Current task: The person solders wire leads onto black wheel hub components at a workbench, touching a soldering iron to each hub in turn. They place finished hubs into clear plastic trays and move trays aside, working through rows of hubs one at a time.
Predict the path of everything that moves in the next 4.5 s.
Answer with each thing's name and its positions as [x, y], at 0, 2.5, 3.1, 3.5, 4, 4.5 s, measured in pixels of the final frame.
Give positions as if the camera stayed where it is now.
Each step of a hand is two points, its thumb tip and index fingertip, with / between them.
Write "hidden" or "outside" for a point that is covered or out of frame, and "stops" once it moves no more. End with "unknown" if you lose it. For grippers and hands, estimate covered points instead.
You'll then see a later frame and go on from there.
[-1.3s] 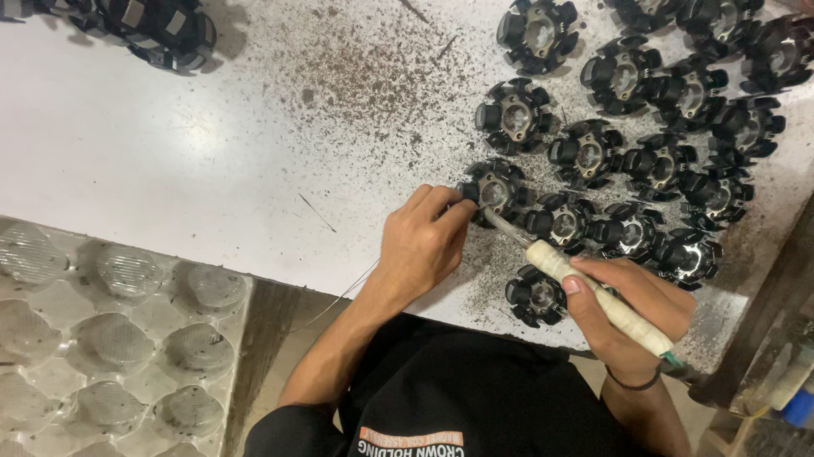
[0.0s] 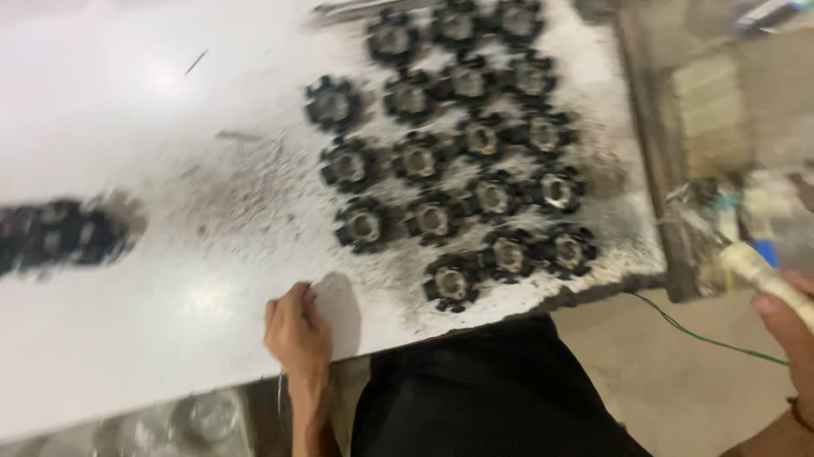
soldering iron with cream taped handle: [767, 279] outside stops
taped test probe with red leads: hidden hidden [727, 157] [681, 214] [602, 248] [597, 245]
left hand: [303, 298]/[306, 287] [311, 280]/[302, 281] [307, 283]/[301, 282] [306, 292]/[298, 292] [296, 301]/[289, 302] [309, 295]/[303, 296]
right hand: [756, 303]/[774, 291] outside [713, 203]/[697, 150] [657, 223]/[663, 204] [584, 256]/[585, 247] [577, 246]/[578, 238]

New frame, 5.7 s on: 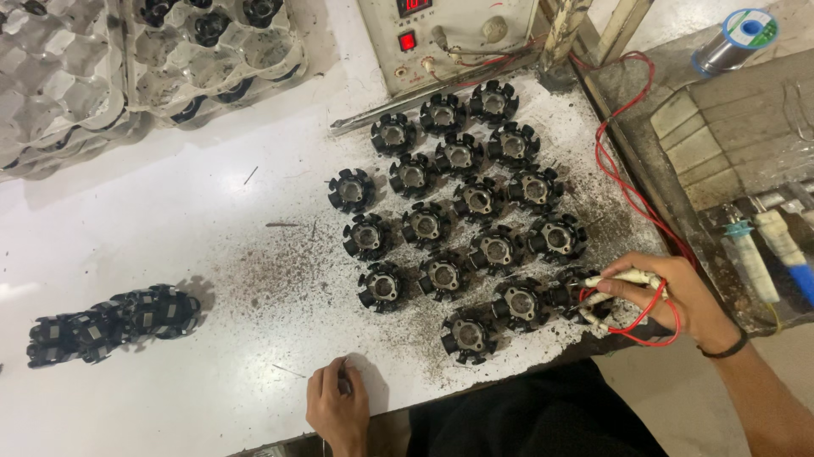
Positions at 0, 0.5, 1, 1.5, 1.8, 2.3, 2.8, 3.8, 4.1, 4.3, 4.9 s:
taped test probe with red leads: [623, 281] [614, 233] [594, 220] [572, 175] [564, 129] [557, 94] [523, 83] [491, 133] [502, 143] [518, 178] [533, 226]
right hand: [604, 289]/[604, 277] [595, 244]/[599, 233] [578, 230]/[578, 220] [550, 182]/[556, 174] [547, 139]/[551, 130] [531, 110]/[538, 101] [505, 89]/[513, 78] [476, 144]/[478, 135] [486, 153]/[490, 145] [502, 190]/[505, 182] [518, 236]/[519, 227]

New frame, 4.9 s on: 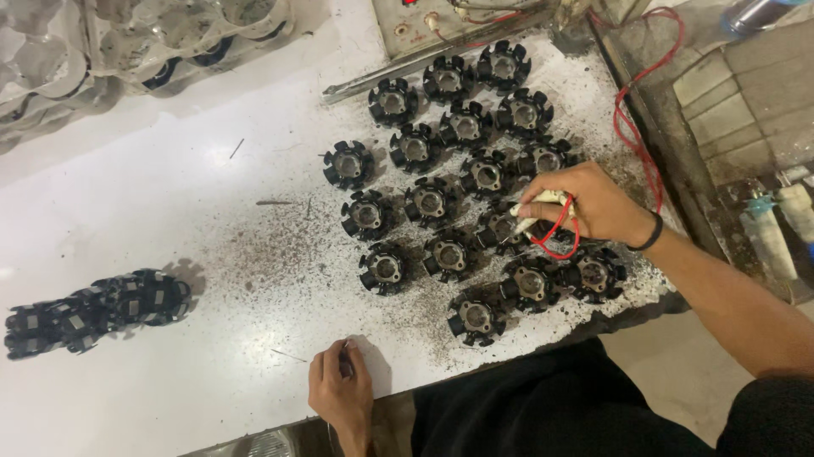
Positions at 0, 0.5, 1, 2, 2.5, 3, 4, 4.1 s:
taped test probe with red leads: [543, 202] [547, 218] [568, 277] [513, 305] [488, 240] [481, 230] [461, 181] [461, 182]
right hand: [527, 213]/[527, 203] [532, 230]/[530, 219] [552, 286]/[552, 274] [495, 317]/[496, 305] [475, 253]/[473, 240] [467, 243]/[469, 231] [446, 191]/[447, 183] [447, 194]/[448, 184]

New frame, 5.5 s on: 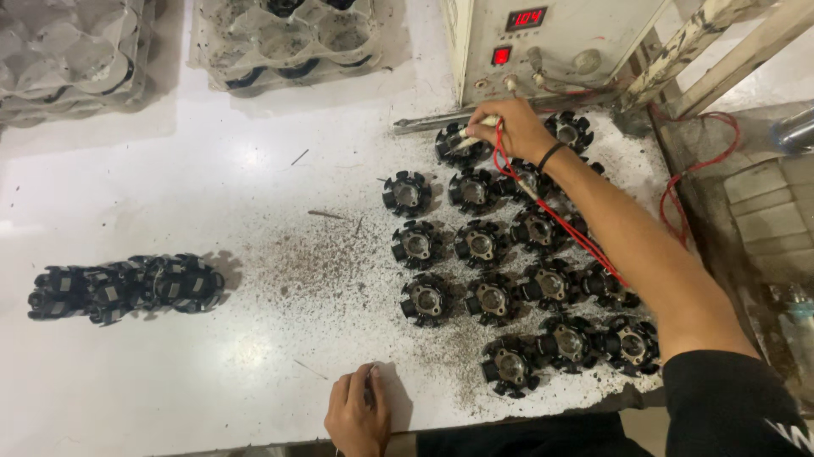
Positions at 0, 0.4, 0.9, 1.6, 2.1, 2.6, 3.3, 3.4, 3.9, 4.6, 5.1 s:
thin solder wire: hidden [335, 455] outside [335, 456] outside outside hidden hidden hidden [311, 365] [322, 348]
taped test probe with red leads: [483, 126] [434, 171] [438, 211] [466, 279] [449, 283] [444, 285] [620, 199] [656, 182] outside hidden hidden
left hand: [373, 369]/[370, 365] [377, 371]/[374, 367] [375, 370]/[372, 368] [373, 368]/[370, 366] [370, 367]/[368, 365] [369, 365]/[365, 362] [349, 361]/[343, 354] [347, 359]/[342, 353] [348, 357]/[347, 344] [328, 371]/[319, 363] [321, 387]/[330, 380]
right hand: [467, 131]/[472, 123] [417, 182]/[423, 174] [423, 215]/[427, 209] [447, 288]/[448, 277] [432, 290]/[435, 283] [425, 289]/[428, 282] unknown

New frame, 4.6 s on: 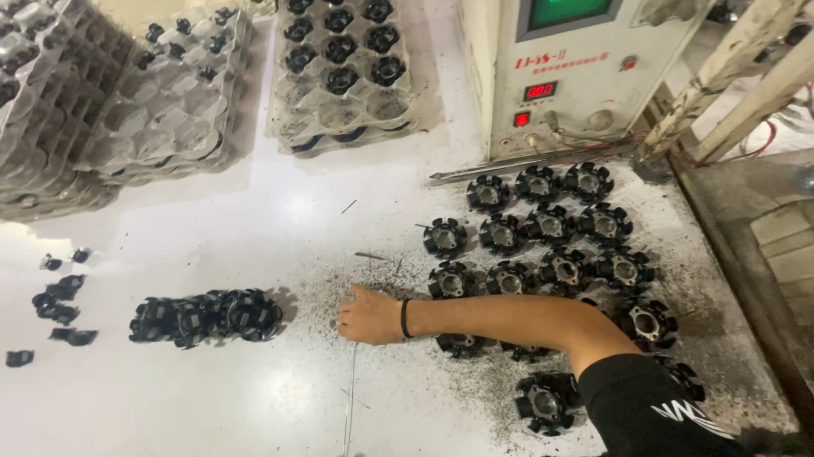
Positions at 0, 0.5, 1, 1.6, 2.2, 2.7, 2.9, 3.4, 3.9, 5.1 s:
thin solder wire: [351, 400] [362, 384] [355, 379] [350, 376] [349, 385] [349, 385] [349, 385] hidden hidden hidden
clear plastic tray: outside outside outside outside outside outside outside outside [344, 413] [355, 373]
black hub with metal centre: [445, 237] [442, 236] [444, 256] [451, 327] [432, 278] [433, 278] [431, 275] [424, 246] [394, 76] [297, 127]
black hub with metal centre: [452, 281] [452, 281] [452, 281] [454, 335] [434, 284] [435, 284] [433, 281] [424, 254] [391, 85] [341, 117]
black hub with metal centre: [458, 340] [458, 340] [458, 340] [458, 340] [436, 291] [437, 291] [436, 287] [426, 261] [390, 93] [390, 108]
left hand: [366, 408]/[358, 401] [359, 425]/[368, 418] [343, 426]/[348, 412] [345, 428]/[330, 423] outside outside outside [464, 360]/[443, 334] [376, 319]/[360, 289] [393, 294]/[380, 271]
right hand: [351, 333]/[352, 333] [436, 260]/[426, 218] [450, 271]/[453, 249] [473, 360]/[469, 321] [447, 316]/[455, 277] [449, 309]/[454, 274] [446, 308]/[449, 272] [432, 287]/[434, 251] [372, 122]/[397, 95] [489, 213]/[501, 188]

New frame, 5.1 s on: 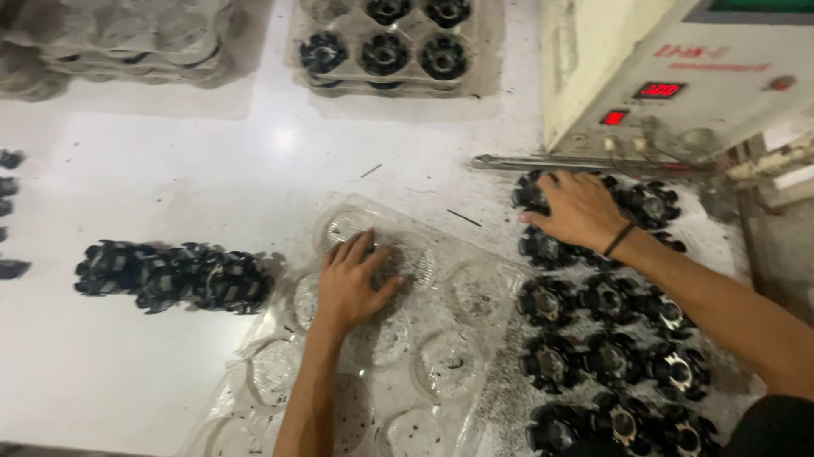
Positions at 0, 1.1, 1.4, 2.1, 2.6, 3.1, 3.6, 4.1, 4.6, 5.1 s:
clear plastic tray: [360, 374] [362, 376] [357, 372] [367, 390] stops
black hub with metal centre: [537, 193] [328, 8] stops
black hub with metal centre: [543, 246] [543, 246] [543, 246] [547, 237] [561, 288] [532, 304] [464, 227] [414, 200] stops
black hub with metal centre: [547, 302] [547, 302] [547, 302] [547, 302] [537, 302] [532, 318] [466, 243] [490, 218] stops
black hub with metal centre: [549, 362] [549, 362] [549, 362] [549, 362] [562, 355] [396, 197] [344, 202] [351, 182] stops
black hub with metal centre: [560, 432] [560, 432] [560, 432] [562, 422] [556, 346] [399, 190] [324, 215] [321, 252] [337, 224] [331, 229]
black hub with metal centre: [595, 193] [595, 193] [595, 193] [595, 193] [595, 193] [595, 193] [595, 193] [595, 193] [596, 228] [596, 271]
black hub with metal centre: [601, 242] [601, 242] [601, 242] [601, 242] [601, 242] [601, 242] [601, 242] [601, 242] [601, 242] [594, 288]
left hand: [400, 278]/[389, 250] [395, 268]/[386, 239] [401, 243]/[393, 216] [551, 452]/[551, 421] [552, 383]/[555, 346] [425, 210]/[406, 195] [365, 215]/[325, 217] [367, 245]/[324, 253] [374, 215]/[334, 213] [586, 450]/[600, 413]
right hand: [522, 209]/[541, 183] [473, 189]/[426, 192] [569, 285]/[501, 259] [547, 252]/[548, 227] [566, 300]/[545, 268] [529, 333]/[529, 294] [451, 257]/[460, 222] [530, 206]/[541, 193] [564, 244]/[588, 221] [564, 308]/[587, 263]

